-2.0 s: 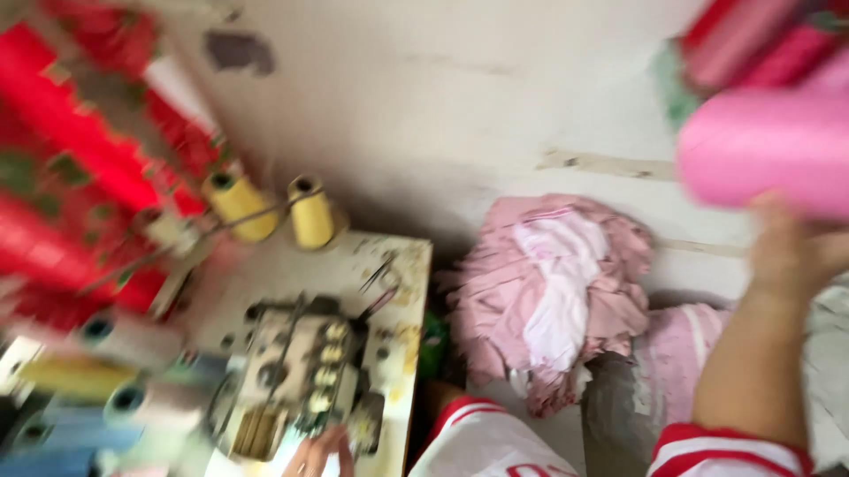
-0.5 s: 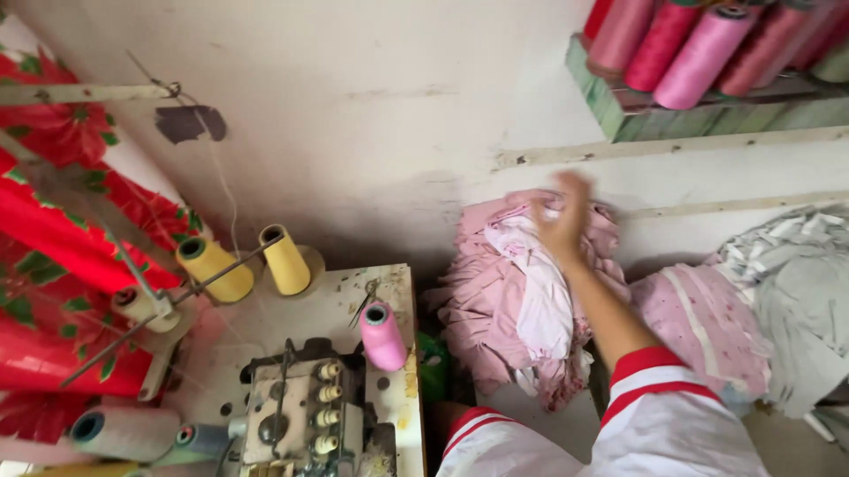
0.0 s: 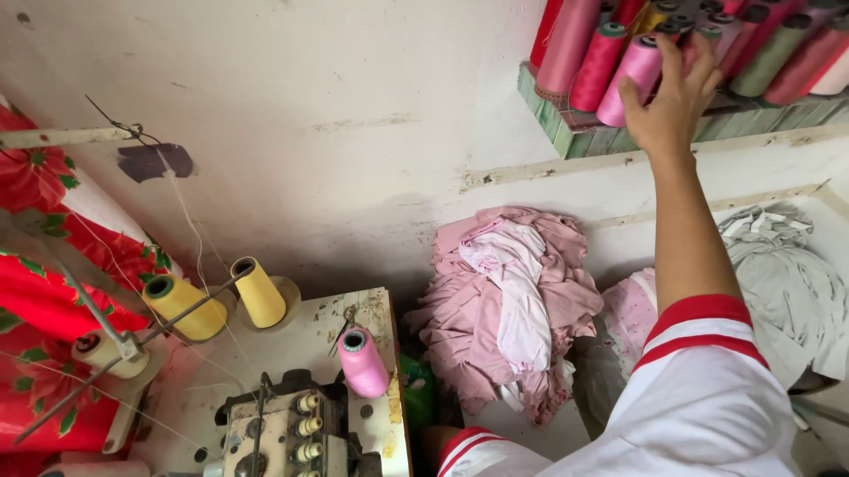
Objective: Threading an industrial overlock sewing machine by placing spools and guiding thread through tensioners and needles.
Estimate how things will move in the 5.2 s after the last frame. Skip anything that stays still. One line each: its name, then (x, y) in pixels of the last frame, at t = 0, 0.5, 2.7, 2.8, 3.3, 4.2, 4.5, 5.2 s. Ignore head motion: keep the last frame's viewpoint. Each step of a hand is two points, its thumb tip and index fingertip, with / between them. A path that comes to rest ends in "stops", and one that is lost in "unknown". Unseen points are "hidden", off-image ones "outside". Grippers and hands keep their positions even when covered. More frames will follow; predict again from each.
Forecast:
slim pink thread spool: (630, 80) (543, 253) (357, 311) stops
dusty pink thread cone: hidden hidden (471, 98) (409, 177) outside outside outside outside
right hand: (626, 80)/(657, 37) (535, 265)/(578, 237) (482, 111)/(472, 93) (429, 184)/(437, 176) outside outside outside outside

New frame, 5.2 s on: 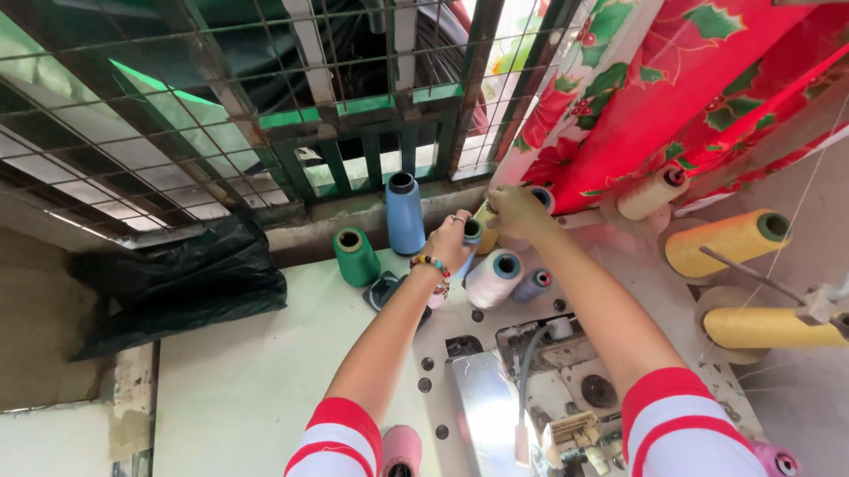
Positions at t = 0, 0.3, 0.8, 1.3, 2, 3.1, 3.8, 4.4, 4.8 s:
dull yellow thread cone: (486, 228) (502, 259) (499, 262) (509, 256) stops
small light blue thread cone: (468, 241) (482, 273) (489, 286) (481, 310) stops
tall blue thread cone: (405, 213) (405, 213) (405, 213) (408, 221) (484, 231) (474, 237) stops
green thread cone: (356, 257) (356, 257) (356, 257) (359, 254) (465, 262) (475, 284) stops
tall white thread cone: (537, 201) (537, 201) (537, 201) (537, 201) (537, 201) (523, 210) (543, 228) (565, 247) (565, 247)
left hand: (475, 247)/(469, 218) (490, 279)/(486, 247) (493, 305)/(490, 268) (381, 258)/(358, 214) (473, 273)/(470, 238) (452, 337)/(447, 300) (459, 375)/(460, 331) outside outside
right hand: (487, 223)/(494, 206) (506, 259)/(500, 227) (500, 263)/(495, 220) (410, 216)/(413, 198) (490, 241)/(501, 230) (525, 223)/(530, 202) (538, 246)/(533, 248) outside outside

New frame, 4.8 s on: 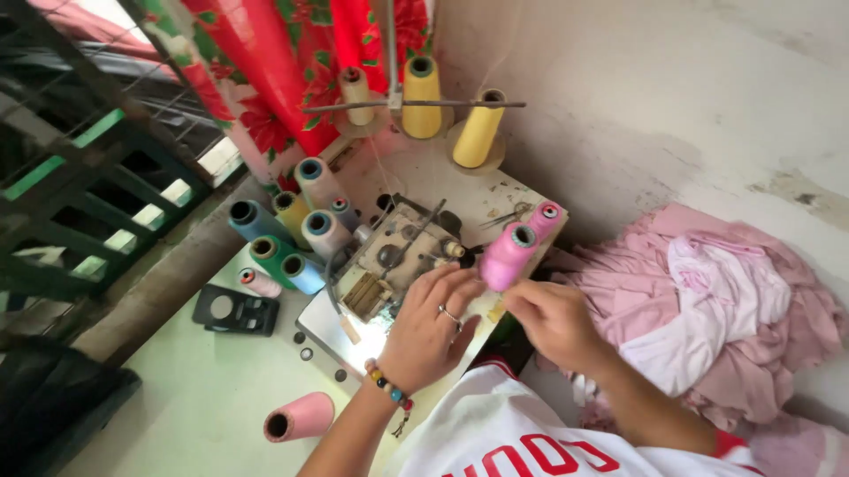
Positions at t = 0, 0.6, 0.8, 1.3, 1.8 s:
left hand: (487, 318)/(493, 287) (562, 346)/(572, 333) (557, 338)/(573, 325) (481, 333)/(486, 313) (395, 372)/(385, 334)
right hand: (507, 302)/(512, 312) outside outside outside (545, 192)/(543, 189)

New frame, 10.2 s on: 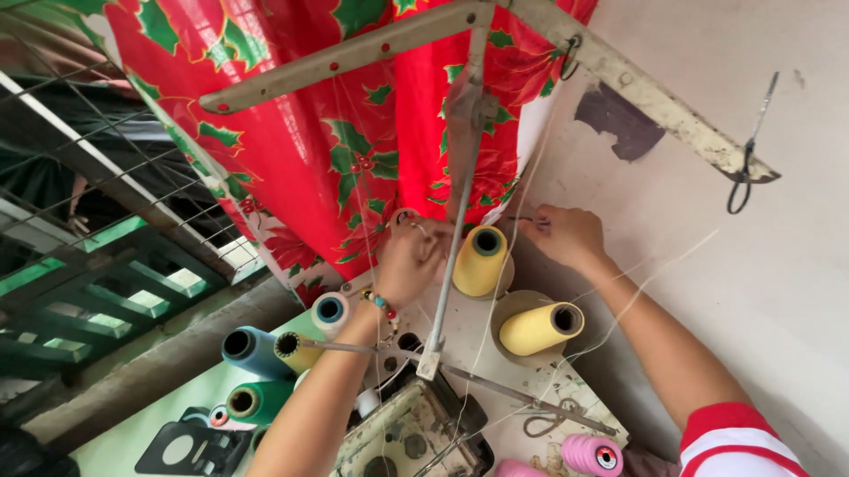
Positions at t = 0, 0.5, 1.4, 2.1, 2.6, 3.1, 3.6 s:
small cream thread spool: (409, 228) (407, 239) (410, 234) (403, 216) (219, 386) (258, 415) (255, 427)
small metal thread snips: (527, 220) (428, 222) hidden hidden hidden (674, 436) (623, 467)
left hand: (452, 247)/(446, 229) (409, 236)/(412, 208) (394, 235)/(392, 210) (409, 234)/(375, 197) (219, 423)/(161, 378) (255, 445)/(237, 410) (248, 454)/(217, 414)
right hand: (518, 223)/(539, 226) (433, 227)/(439, 215) (442, 202)/(451, 191) unknown

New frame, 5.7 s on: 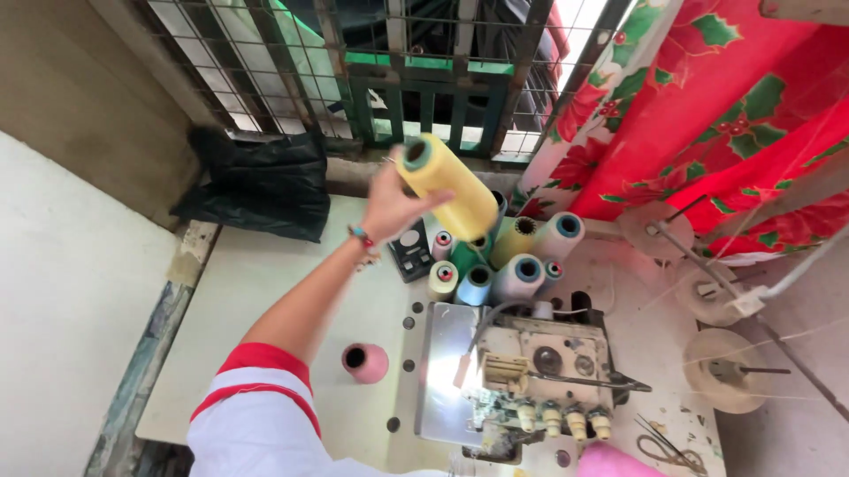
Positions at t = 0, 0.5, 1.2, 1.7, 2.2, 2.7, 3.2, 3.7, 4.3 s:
slim yellow cone with brown core: hidden hidden (472, 211) (436, 217) (432, 240) (432, 251) stops
flat black plastic holder: (410, 252) (410, 252) (397, 248) (379, 239) (403, 221) (402, 229) stops
small metal thread snips: hidden hidden hidden hidden hidden (458, 263) (510, 402) outside (554, 475)
left hand: (457, 197)/(429, 155) (458, 210)/(447, 176) (405, 240)/(410, 218) (380, 227)/(383, 210) (406, 206)/(410, 194) (365, 207)/(364, 189) (313, 396)/(327, 340) (326, 402)/(336, 337) (339, 402)/(345, 340)

